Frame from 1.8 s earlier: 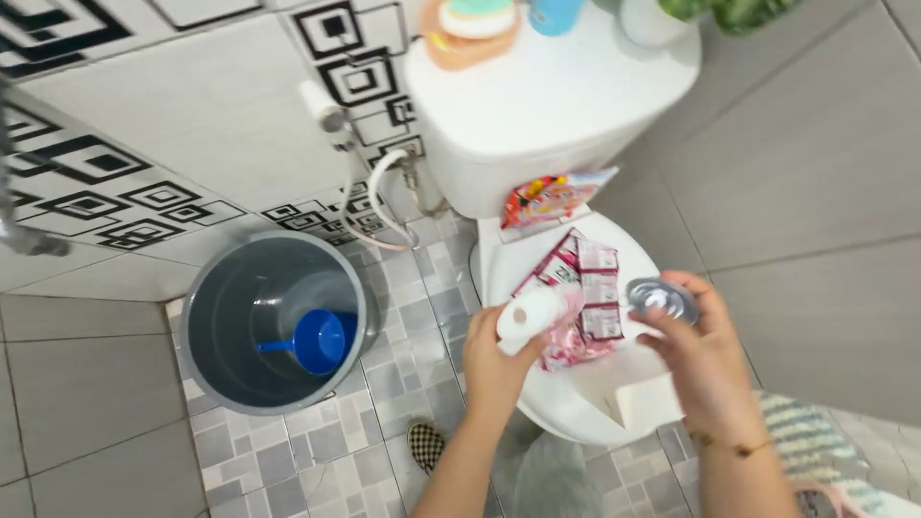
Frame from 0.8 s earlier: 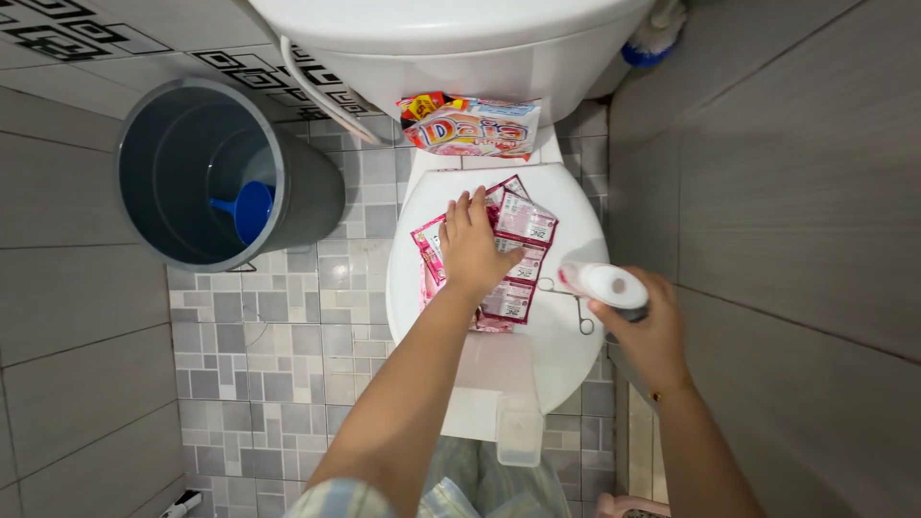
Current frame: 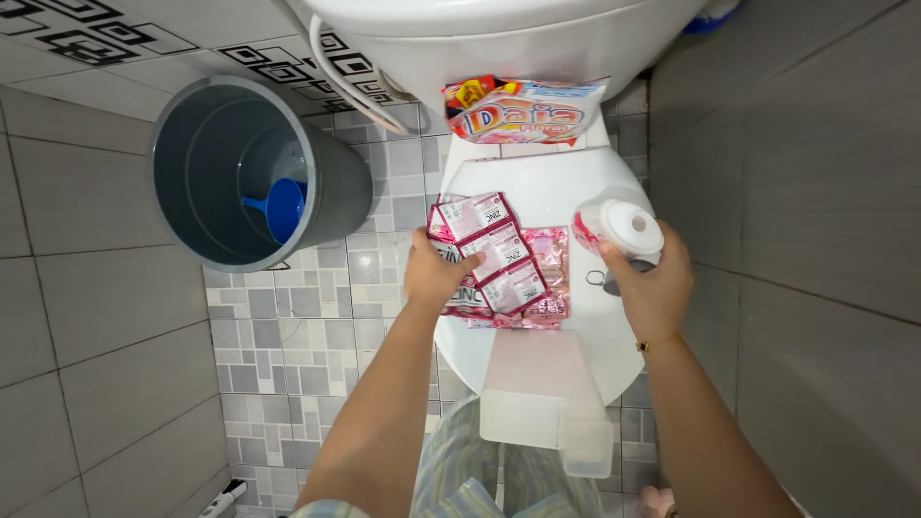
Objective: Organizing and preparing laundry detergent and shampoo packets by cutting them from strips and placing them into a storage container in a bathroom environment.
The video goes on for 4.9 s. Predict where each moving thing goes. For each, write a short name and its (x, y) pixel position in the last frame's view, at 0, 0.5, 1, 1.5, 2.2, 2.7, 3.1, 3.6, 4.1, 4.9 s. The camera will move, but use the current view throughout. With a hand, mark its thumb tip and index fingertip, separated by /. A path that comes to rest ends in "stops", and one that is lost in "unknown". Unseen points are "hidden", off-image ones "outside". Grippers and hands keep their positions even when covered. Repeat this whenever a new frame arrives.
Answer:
white and pink shampoo bottle: (616, 227) (557, 205) stops
gray bottle cap: (619, 279) (583, 250) (577, 288) (597, 304) stops
small metal scissors: (599, 279) (599, 279) (615, 285) (626, 290) (625, 281) (630, 258) (660, 290) (485, 219) (473, 231) (543, 247)
strip of ZINC shampoo sachets: (494, 253) (504, 256) (505, 255) (502, 248) (481, 237) (473, 221) (435, 213) (444, 241) (451, 257) (454, 252)
left hand: (481, 262)/(425, 231) (466, 256)/(434, 229) (499, 315)/(497, 281) (491, 292)/(520, 277) (484, 272)/(478, 257) (470, 231)/(474, 226) (423, 190)/(401, 156) (453, 222)/(458, 218) (460, 237)/(461, 241) (467, 237)/(468, 229)
right hand: (603, 247)/(643, 222) (568, 230)/(606, 178) (595, 259)/(608, 254) (619, 320)/(646, 279) (635, 316)/(667, 308) (672, 270)/(674, 272) (666, 298)/(670, 292) (461, 305)/(460, 301) (460, 290)/(455, 238) (506, 281)/(531, 211)

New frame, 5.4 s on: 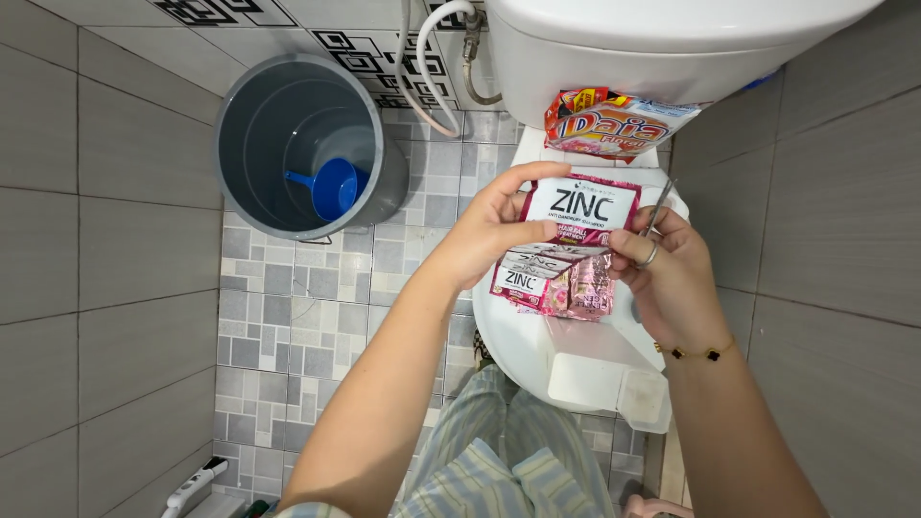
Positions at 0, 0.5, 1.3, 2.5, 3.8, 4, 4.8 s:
small metal scissors: (655, 219) (681, 274) (666, 295) (656, 296) (648, 295) (662, 290) (661, 276)
strip of ZINC shampoo sachets: (580, 219) (578, 224) (595, 233) (610, 243) (599, 290) (598, 304) (567, 269)
single ZINC shampoo sachet: hidden hidden hidden hidden (633, 238) (637, 242) (596, 234)
left hand: (551, 235)/(565, 166) (563, 255)/(586, 178) (583, 266)/(608, 196) (593, 284)/(626, 214) (612, 304)/(634, 239) (593, 298)/(639, 246) (549, 268)/(597, 241)
right hand: (619, 235)/(636, 224) (660, 296)/(641, 266) (648, 325)/(631, 303) (629, 322)/(633, 309) (611, 300)/(603, 283) (617, 293)/(603, 280) (626, 290)/(624, 274)

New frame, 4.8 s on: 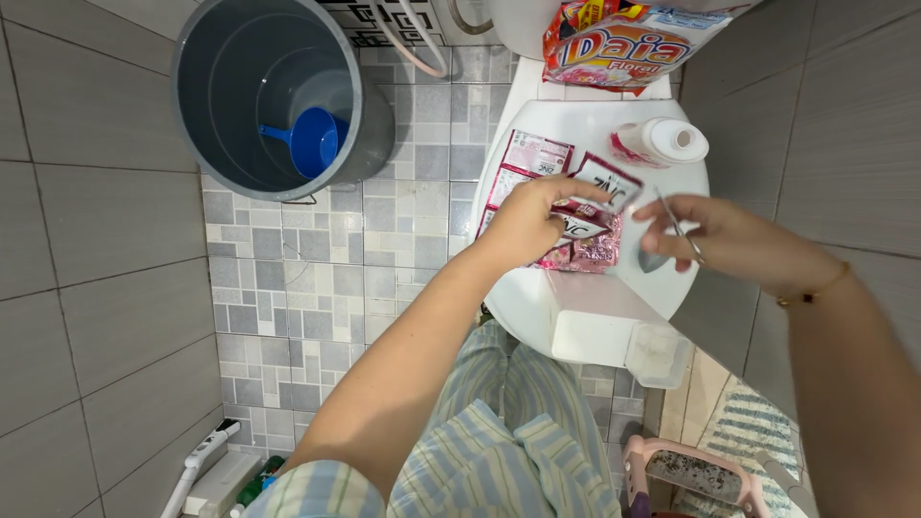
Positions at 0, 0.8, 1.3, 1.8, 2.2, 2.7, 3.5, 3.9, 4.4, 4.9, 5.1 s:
small metal scissors: (678, 227) (749, 182) (715, 198) (734, 207) (739, 219) (697, 214) (643, 222) (671, 231) (683, 222) (671, 203) (667, 235)
strip of ZINC shampoo sachets: (573, 224) (511, 167) (537, 181) (521, 197) (546, 193) (566, 173) stops
strip of ZINC shampoo sachets: (524, 173) (524, 173) (524, 173) (536, 155) (543, 145) hidden hidden hidden hidden hidden hidden
single ZINC shampoo sachet: (604, 184) (662, 160) (634, 176) (651, 183) (656, 194) (608, 207) (581, 216) (576, 248) (599, 207) (604, 207) (597, 199)
left hand: (553, 225)/(606, 192) (540, 213)/(508, 143) (526, 242)/(537, 198) (523, 223)/(477, 202) (532, 199)/(514, 195) (588, 191)/(543, 112) (592, 217)/(584, 206) (578, 198)/(603, 204) (609, 207)/(611, 188) (617, 201)/(611, 197) (604, 181)/(605, 169)
right hand: (639, 245)/(636, 227) (703, 175)/(738, 165) (672, 195)/(699, 183) (684, 207)/(714, 194) (689, 216)/(716, 203) (649, 220)/(680, 202) (604, 220)/(639, 187) (616, 244)/(654, 213) (637, 216)/(656, 190) (628, 202)/(649, 180) (625, 234)/(644, 202)

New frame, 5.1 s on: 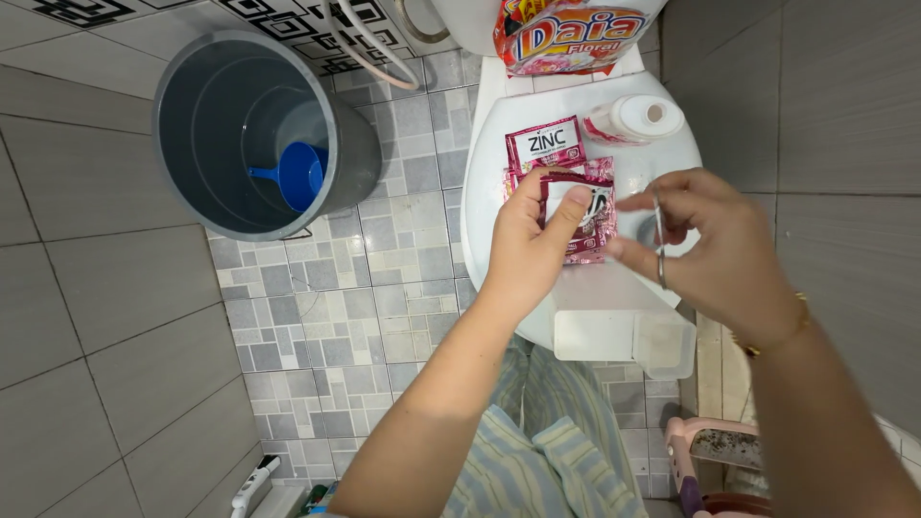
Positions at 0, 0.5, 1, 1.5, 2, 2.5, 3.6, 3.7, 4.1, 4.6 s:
small metal scissors: (659, 239) (663, 259) (677, 254) (711, 262) (731, 276) (751, 275) (658, 262) (652, 261) (653, 247) (638, 232)
single ZINC shampoo sachet: (578, 210) (603, 223) (633, 229) (666, 234) (693, 244) (714, 244) (631, 246) (627, 243) (601, 241) (566, 220)
left hand: (583, 191)/(584, 178) (613, 212)/(617, 200) (641, 214)/(648, 208) (682, 221)/(688, 220) (712, 239)/(715, 237) (736, 242)/(731, 243) (648, 243)/(646, 243) (641, 240)/(638, 241) (610, 236)/(607, 229) (564, 229)/(569, 205)
right hand: (613, 243)/(630, 207) (620, 281)/(649, 269) (652, 270)/(676, 259) (692, 276)/(731, 212) (704, 281)/(749, 234) (717, 279)/(761, 239) (637, 275)/(660, 238) (630, 272)/(656, 240) (622, 258)/(648, 230) (613, 259)/(649, 216)

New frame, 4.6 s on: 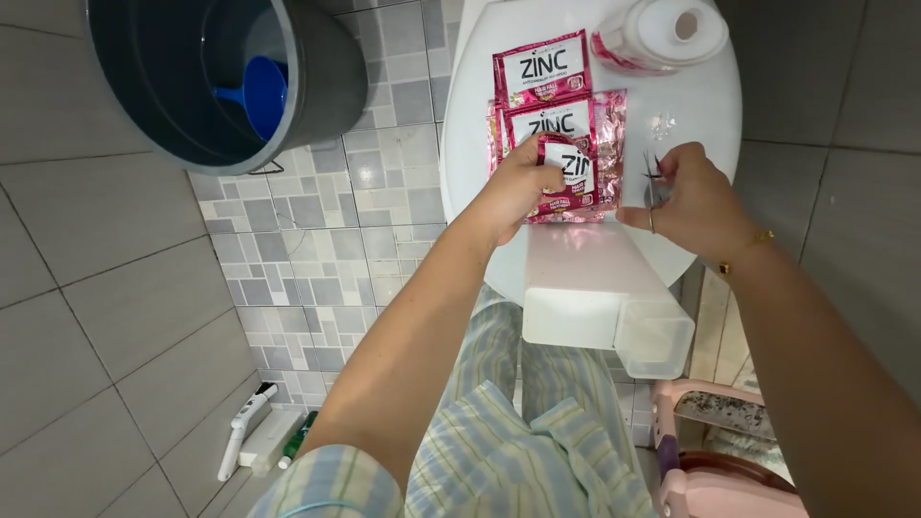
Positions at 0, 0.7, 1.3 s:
small metal scissors: (652, 187) (629, 140) (650, 138)
single ZINC shampoo sachet: (567, 170) (550, 148) (678, 339)
left hand: (563, 182)/(572, 152) (550, 172)/(554, 134) (661, 315)/(693, 284)
right hand: (619, 218)/(668, 167) (611, 180)/(653, 168) (656, 207)/(666, 208)

